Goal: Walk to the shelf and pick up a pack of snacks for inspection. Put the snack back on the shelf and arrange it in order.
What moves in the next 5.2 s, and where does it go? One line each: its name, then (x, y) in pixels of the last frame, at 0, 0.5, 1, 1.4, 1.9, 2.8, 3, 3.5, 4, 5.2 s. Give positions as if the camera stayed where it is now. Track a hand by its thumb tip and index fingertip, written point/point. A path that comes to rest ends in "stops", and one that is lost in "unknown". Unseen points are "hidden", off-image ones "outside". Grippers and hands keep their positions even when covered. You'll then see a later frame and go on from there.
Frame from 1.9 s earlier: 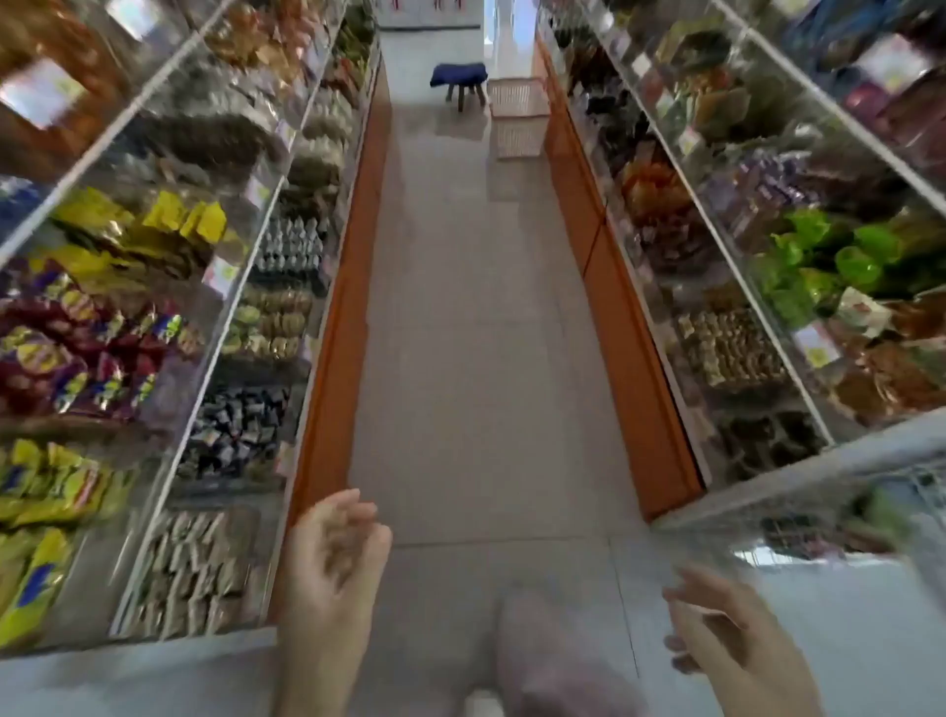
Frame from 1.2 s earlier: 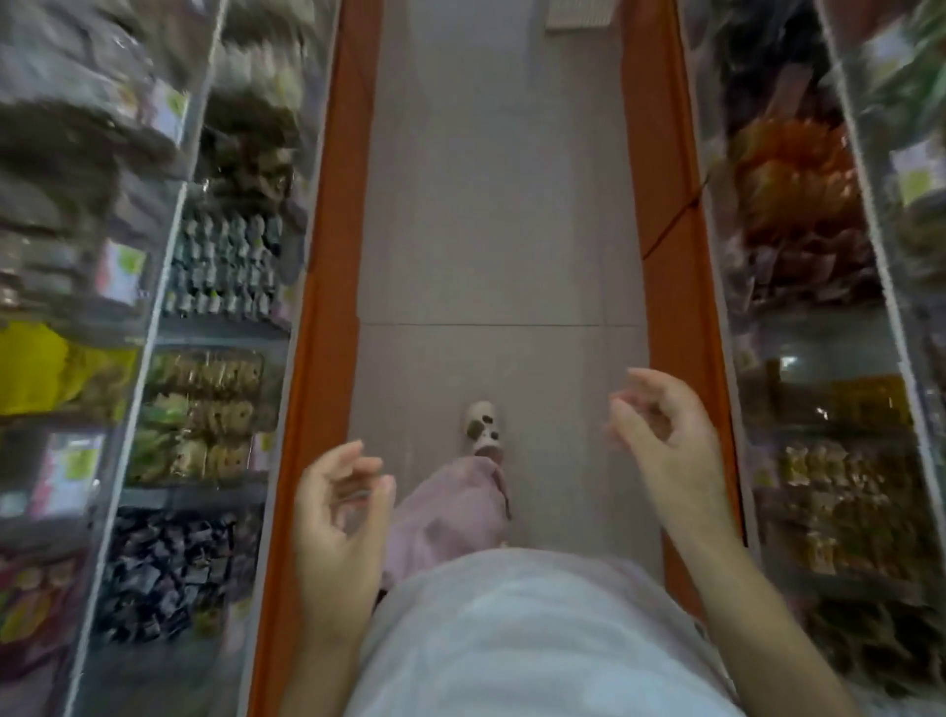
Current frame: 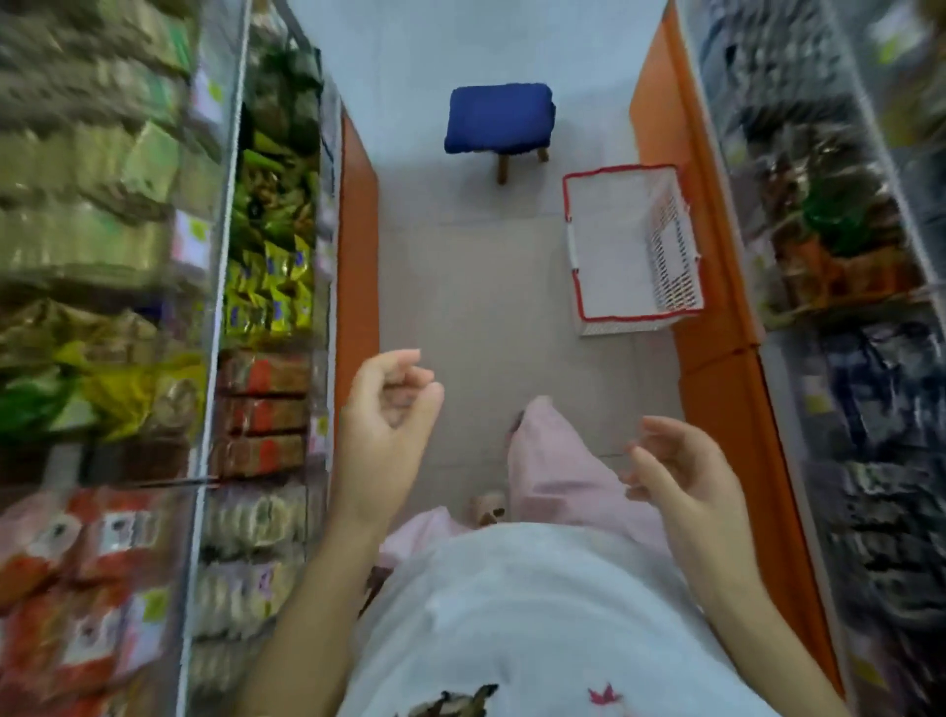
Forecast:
left hand: (432, 386)/(422, 355) outside outside outside outside outside outside outside outside outside
right hand: (630, 451)/(635, 418) outside outside outside outside outside outside outside outside outside

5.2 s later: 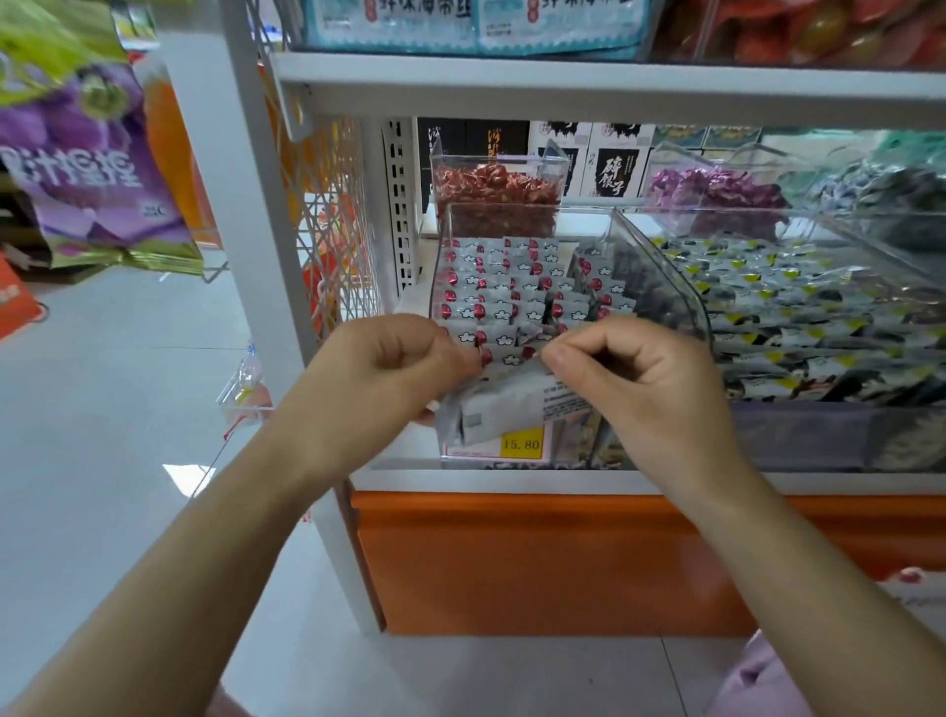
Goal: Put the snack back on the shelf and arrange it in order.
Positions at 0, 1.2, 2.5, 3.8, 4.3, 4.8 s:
small white and yellow cartoon snack pack: (510, 399) (522, 399) hidden (458, 383) stops
left hand: (489, 349)/(480, 380) (479, 394)/(501, 359) (415, 296)/(451, 273) (415, 309)/(442, 322) (413, 341)/(421, 337) (416, 327)/(424, 332)
right hand: (543, 349)/(537, 364) (567, 367)/(552, 381) (436, 369)/(453, 377) (567, 334)/(557, 318) (579, 342)/(576, 318) (576, 338)/(581, 299)

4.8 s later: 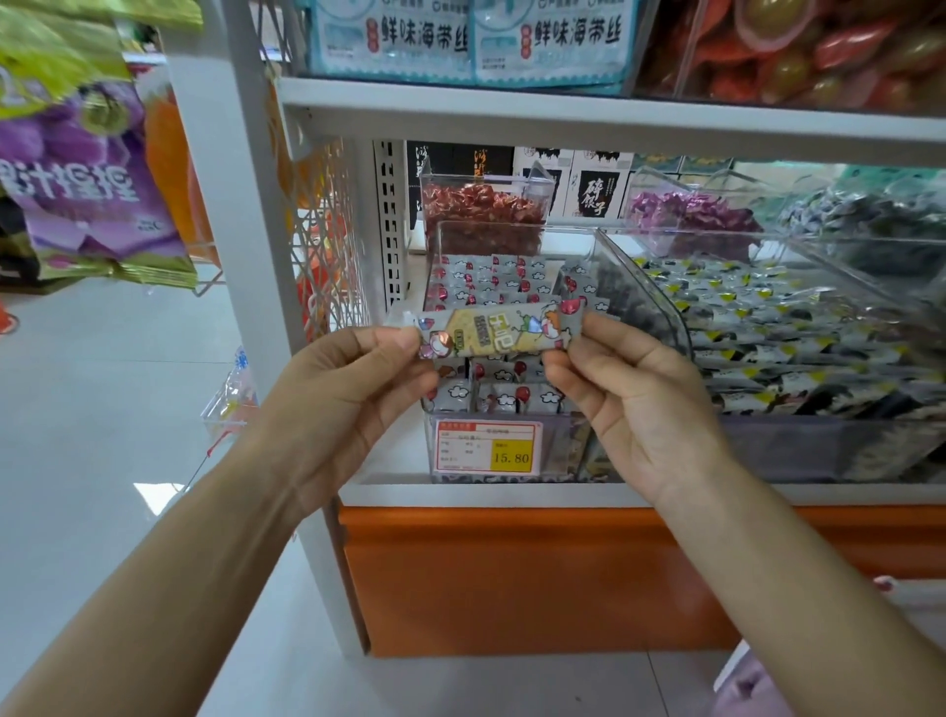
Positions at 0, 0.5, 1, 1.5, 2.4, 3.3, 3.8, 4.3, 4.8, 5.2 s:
small white and yellow cartoon snack pack: (495, 330) (490, 338) (494, 360) (493, 358) (470, 384) (491, 372) (494, 312) hidden hidden hidden
left hand: (410, 342)/(417, 347) (433, 364)/(436, 317) (459, 371)/(461, 313) (466, 356)/(455, 313) (442, 346)/(446, 354) (436, 340)/(449, 328) (423, 288)/(440, 283) (410, 330)/(428, 287) (410, 323)/(436, 286) (410, 317)/(413, 282)
right hand: (564, 353)/(569, 316) (565, 325)/(548, 311) (524, 345)/(519, 307) (523, 336)/(513, 320) (490, 336)/(487, 362) (527, 333)/(512, 340) (528, 289)/(527, 266) (426, 360)/(444, 368) (431, 339)/(438, 332) (512, 245)/(513, 255)

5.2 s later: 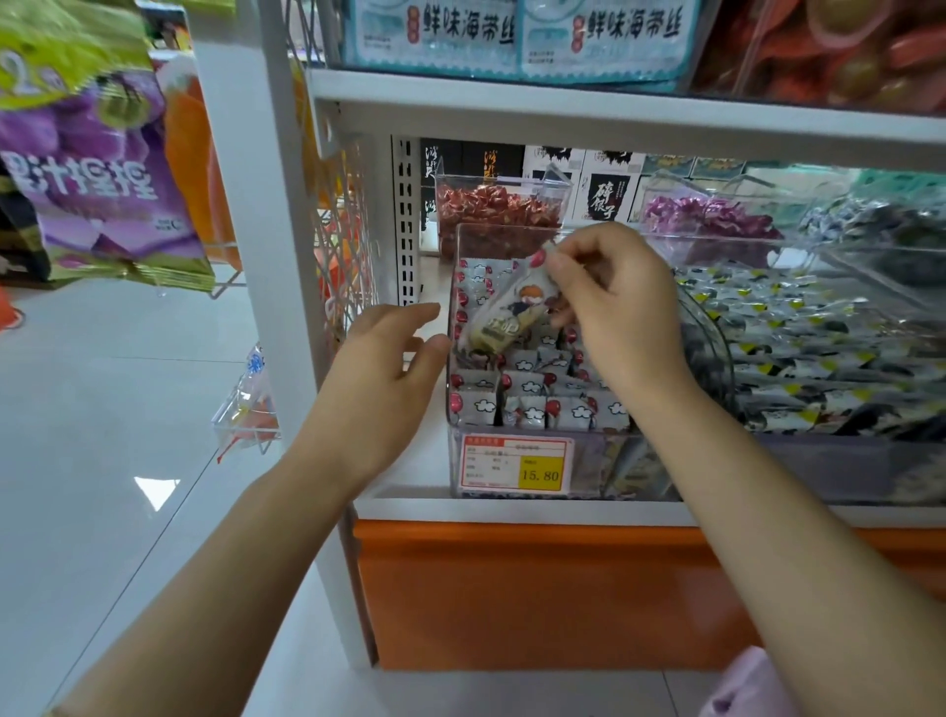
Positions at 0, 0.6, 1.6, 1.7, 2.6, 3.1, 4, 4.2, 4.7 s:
small white and yellow cartoon snack pack: (510, 308) (505, 316) (518, 328) (512, 325) (523, 381) (502, 394) (518, 377) (498, 351) (526, 306)
left hand: (437, 325)/(439, 288) (401, 306)/(438, 339) (453, 334)/(458, 349) (451, 339)/(456, 332) (496, 365)/(471, 364) (467, 362)/(454, 396) (460, 354)/(481, 324) (443, 333)/(462, 319) (454, 326)/(436, 283)
right hand: (547, 251)/(549, 262) (574, 341)/(573, 312) (591, 333)/(590, 310) (592, 323)/(588, 303) (554, 330)/(538, 343) (539, 341)/(527, 348) (568, 352)/(552, 365) (575, 316)/(541, 330) (544, 275)/(559, 264)

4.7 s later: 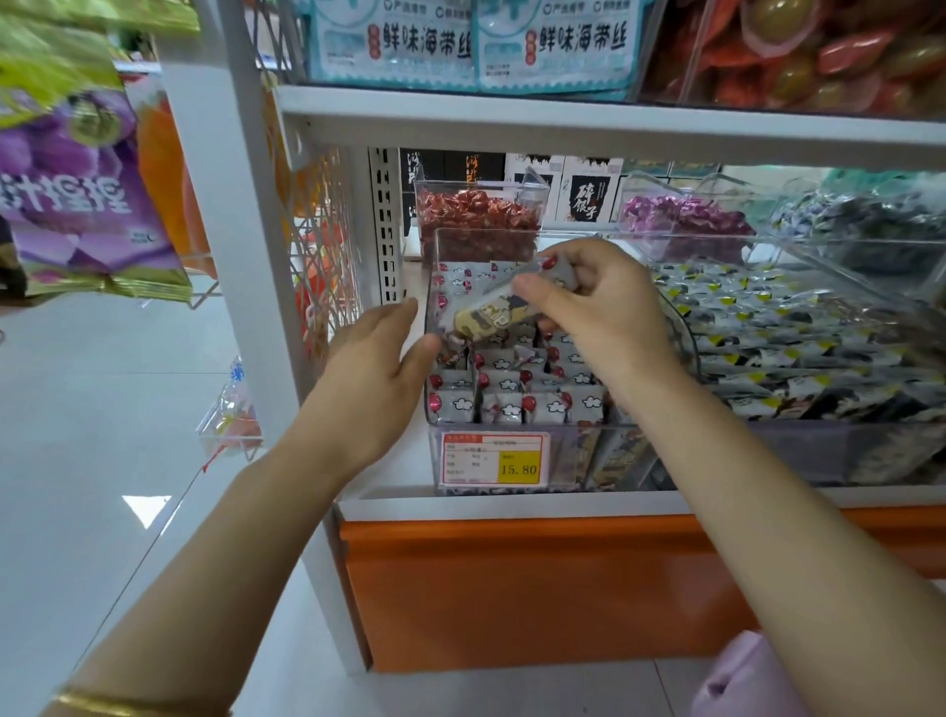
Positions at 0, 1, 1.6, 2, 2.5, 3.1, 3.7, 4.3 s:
small white and yellow cartoon snack pack: hidden hidden (512, 311) (476, 320) (498, 319) (492, 344) (500, 379) (484, 384)
left hand: (431, 328)/(413, 287) (424, 336)/(440, 319) (424, 309)/(444, 313) (388, 299)/(422, 333) (428, 345)/(450, 332) (450, 346)/(452, 298) (479, 370)/(458, 373) (444, 327)/(444, 379)
right hand: (515, 275)/(529, 265) (431, 322)/(438, 325) (583, 277)/(574, 291) (532, 338)/(537, 313) (564, 323)/(579, 303) (534, 315)/(519, 305) (524, 320)/(515, 348) (505, 330)/(496, 348)

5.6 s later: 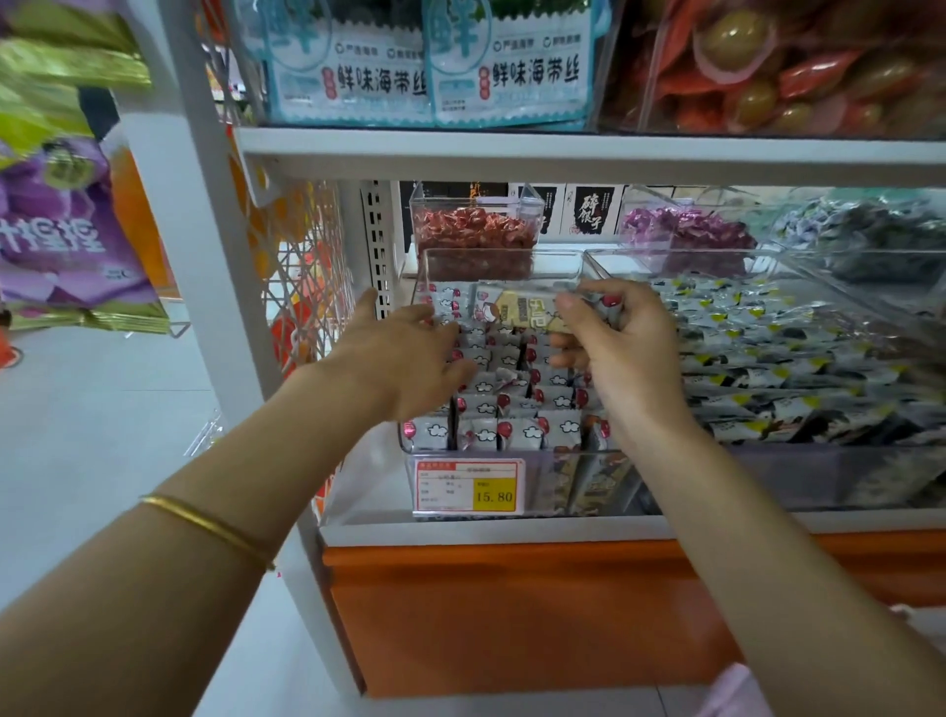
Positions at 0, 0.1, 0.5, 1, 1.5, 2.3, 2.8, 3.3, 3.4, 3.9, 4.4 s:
small white and yellow cartoon snack pack: (532, 308) (532, 307) (501, 315) hidden hidden hidden hidden hidden hidden hidden hidden
small white and yellow cartoon snack pack: hidden hidden hidden hidden hidden (499, 355) (464, 355) (494, 365) (492, 364) (503, 373) (486, 401)
left hand: (478, 353)/(460, 319) (480, 356)/(462, 323) (475, 386)/(451, 354) (423, 363)/(413, 313) (412, 361)/(397, 297) (425, 346)/(444, 334) (373, 334)/(407, 367) (418, 372)/(440, 323) (413, 370)/(445, 327) (426, 389)/(464, 331) (446, 368)/(440, 393)
right hand: (565, 295)/(579, 281) (566, 295)/(580, 281) (517, 299)/(539, 281) (418, 351)/(430, 344) (422, 337)/(422, 336) (567, 318)/(554, 335) (535, 365)/(527, 343) (556, 325)/(553, 350) (547, 339)/(545, 339) (540, 346)/(534, 353) (516, 353)/(511, 375)

